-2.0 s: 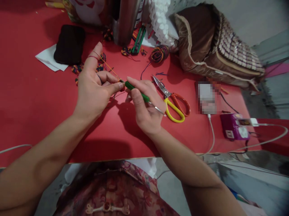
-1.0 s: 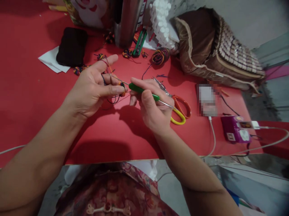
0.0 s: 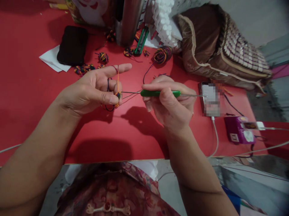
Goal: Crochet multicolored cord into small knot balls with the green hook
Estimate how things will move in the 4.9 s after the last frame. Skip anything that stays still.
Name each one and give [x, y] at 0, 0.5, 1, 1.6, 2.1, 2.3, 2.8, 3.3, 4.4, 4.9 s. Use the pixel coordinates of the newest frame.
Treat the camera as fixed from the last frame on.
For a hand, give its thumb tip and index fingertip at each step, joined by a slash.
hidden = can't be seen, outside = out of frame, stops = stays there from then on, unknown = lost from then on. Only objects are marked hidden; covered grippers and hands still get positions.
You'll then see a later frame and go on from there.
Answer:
green crochet hook: [160, 94] [162, 98] [160, 95] [151, 84] [150, 84] [148, 84] [148, 84] [145, 89] [157, 91] [159, 92]
multicolored crocheted cord piece: [117, 98] [114, 112] [120, 100] [127, 87] [124, 83] [124, 82] [123, 84] [124, 88] [117, 90] [115, 93]
left hand: [119, 104]/[131, 68] [118, 115]/[145, 85] unknown
right hand: [161, 87]/[143, 87] [170, 88]/[146, 98] [164, 81]/[144, 93] [153, 75]/[138, 77] [147, 79]/[139, 76] [146, 78]/[138, 76] [146, 78]/[140, 75] [142, 86]/[133, 82] [153, 85]/[144, 82] [158, 85]/[147, 84]

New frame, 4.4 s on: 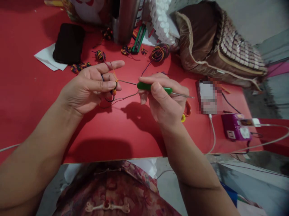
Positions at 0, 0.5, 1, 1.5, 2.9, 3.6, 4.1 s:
green crochet hook: [154, 88] [156, 89] [158, 89] [149, 86] [156, 90] [142, 94] [154, 94]
multicolored crocheted cord piece: [114, 88] [112, 91] [110, 91] [123, 88] [105, 90] [121, 89] [100, 91]
left hand: [119, 86]/[123, 65] [119, 89]/[129, 72] [118, 89]/[130, 74] [129, 86]/[124, 59] [112, 86]/[129, 71] [129, 85]/[127, 66] [109, 84]/[128, 72]
right hand: [150, 82]/[141, 80] [154, 82]/[143, 82] [155, 82]/[146, 82] [147, 78]/[138, 77] [154, 86]/[146, 80] [136, 95]/[128, 78] [148, 90]/[134, 88]

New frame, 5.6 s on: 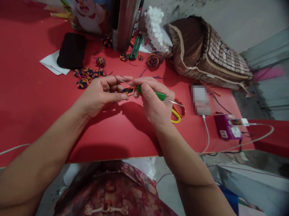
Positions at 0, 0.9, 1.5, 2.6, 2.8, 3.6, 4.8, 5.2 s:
green crochet hook: [151, 93] [148, 91] [147, 90] [145, 94] [145, 92] [147, 91] [150, 89] [150, 89]
multicolored crocheted cord piece: [128, 91] [127, 88] [128, 84] [127, 91] [128, 90] [127, 89] [130, 87] [131, 87]
left hand: [132, 97]/[132, 80] [126, 92]/[126, 71] [127, 91]/[127, 72] [129, 93]/[128, 76] [129, 92]/[129, 76] [132, 94]/[130, 74] [132, 97]/[132, 80] [130, 96]/[127, 79]
right hand: [140, 86]/[130, 83] [140, 84]/[135, 80] [137, 84]/[135, 78] [130, 88]/[129, 83] [131, 86]/[130, 81] [132, 85]/[133, 84] [135, 85]/[139, 82] [136, 84]/[139, 81]

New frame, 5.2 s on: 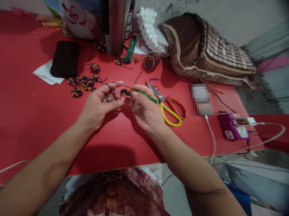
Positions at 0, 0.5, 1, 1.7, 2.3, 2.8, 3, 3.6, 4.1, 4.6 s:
green crochet hook: [146, 95] [144, 98] [145, 104] [140, 130] [147, 99] [143, 98] [143, 99] hidden hidden hidden
multicolored crocheted cord piece: [126, 94] [122, 95] [119, 97] [115, 108] [125, 91] [122, 96] [123, 96] [123, 95] [138, 103] [136, 102]
left hand: [126, 103]/[122, 85] [127, 101]/[120, 76] [128, 97]/[117, 75] [132, 99]/[123, 77] [126, 100]/[121, 76] [125, 99]/[120, 81] [126, 102]/[122, 80] [121, 98]/[122, 80] [127, 101]/[133, 83] [129, 101]/[133, 85]
right hand: [131, 92]/[133, 88] [127, 94]/[131, 89] [126, 100]/[125, 99] [122, 121]/[112, 127] [129, 95]/[134, 91] [125, 95]/[129, 92] [125, 95]/[130, 93] [125, 97]/[129, 92] [137, 100]/[138, 98] [134, 99]/[136, 95]

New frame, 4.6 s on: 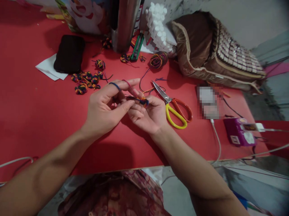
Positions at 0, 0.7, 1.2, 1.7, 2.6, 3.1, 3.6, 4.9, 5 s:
green crochet hook: hidden [154, 103] [154, 103] [145, 102] [145, 103] [150, 102] stops
multicolored crocheted cord piece: [144, 102] [133, 98] [127, 95] [129, 96] [128, 95] stops
left hand: [136, 100]/[142, 83] [141, 102]/[138, 82] [131, 93]/[124, 80] [131, 92]/[125, 84] [133, 91]/[126, 83] [133, 99]/[131, 82] [134, 98]/[127, 77] [136, 98]/[124, 72] [135, 97]/[126, 73]
right hand: [141, 99]/[143, 95] [130, 95]/[133, 92] [131, 94]/[133, 93] [124, 99]/[133, 93] [125, 99]/[132, 96] [130, 95]/[134, 93] [132, 98]/[133, 94] [138, 96]/[130, 92] [135, 98]/[130, 91]

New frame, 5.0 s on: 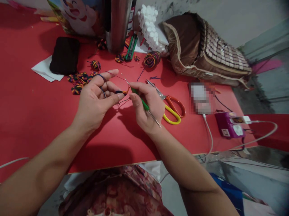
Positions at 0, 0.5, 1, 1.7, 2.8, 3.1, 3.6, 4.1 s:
green crochet hook: [141, 100] [150, 94] [155, 93] [156, 95] [154, 98] [154, 97] [151, 99] [134, 111]
multicolored crocheted cord piece: [121, 93] [126, 101] [124, 98] [122, 95] [123, 97] [124, 97] [122, 94] [120, 90]
left hand: [129, 95]/[120, 73] [131, 104]/[128, 82] [129, 100]/[125, 79] [124, 98]/[120, 77] [123, 101]/[122, 79] [126, 102]/[123, 79] [126, 97]/[121, 76] [126, 92]/[118, 76]
right hand: [129, 96]/[124, 89] [154, 71]/[134, 91] [162, 72]/[139, 91] [158, 75]/[140, 95] [156, 79]/[136, 94] [161, 76]/[136, 93] [144, 85]/[134, 93] [120, 107]/[117, 97]

